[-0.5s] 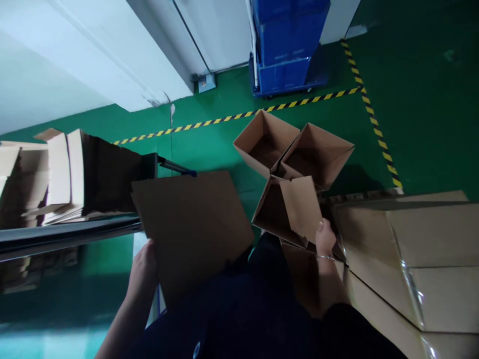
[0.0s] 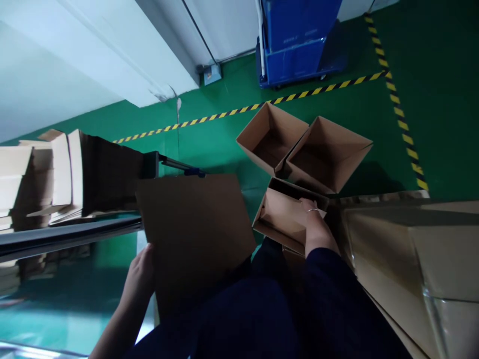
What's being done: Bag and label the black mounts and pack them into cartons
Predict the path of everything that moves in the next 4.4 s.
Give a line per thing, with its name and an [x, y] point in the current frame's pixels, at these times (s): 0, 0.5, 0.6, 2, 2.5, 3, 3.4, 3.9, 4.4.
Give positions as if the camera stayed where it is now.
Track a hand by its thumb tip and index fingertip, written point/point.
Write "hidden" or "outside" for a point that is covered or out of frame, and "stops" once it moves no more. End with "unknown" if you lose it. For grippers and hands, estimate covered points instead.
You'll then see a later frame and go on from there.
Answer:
stack of flat cardboard sheets: [200, 225] [216, 214] [218, 208] hidden [226, 39] [237, 48] [251, 82] [245, 80] [238, 77]
notched cardboard sheet: [288, 215] [298, 217] [298, 217] hidden hidden hidden hidden hidden hidden
notched cardboard sheet: hidden hidden hidden [329, 180] [319, 170] [320, 162] [320, 156] stops
notched cardboard sheet: hidden hidden hidden hidden hidden hidden hidden [235, 118] [242, 124]
right hand: [297, 195]/[301, 193] [248, 219]/[252, 203] [255, 207]/[264, 195] [312, 167]/[314, 170] [318, 156]/[316, 159] unknown

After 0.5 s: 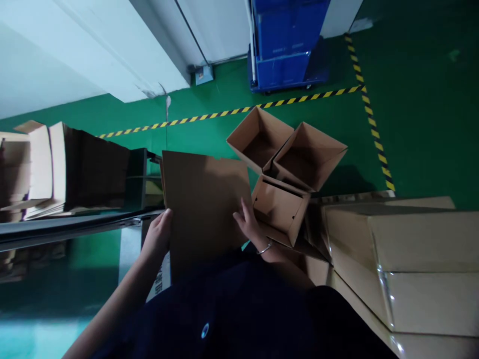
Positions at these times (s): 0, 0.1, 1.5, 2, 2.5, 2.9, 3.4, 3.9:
stack of flat cardboard sheets: [206, 207] [208, 202] hidden [218, 48] [228, 57] [241, 88] [235, 85] [229, 82]
notched cardboard sheet: hidden hidden [312, 180] [304, 171] [304, 164] [304, 158] stops
notched cardboard sheet: hidden hidden hidden hidden hidden hidden [226, 119] [233, 126]
right hand: [235, 212]/[240, 198] [242, 202]/[251, 191] [295, 167]/[297, 169] [301, 158]/[299, 160] unknown

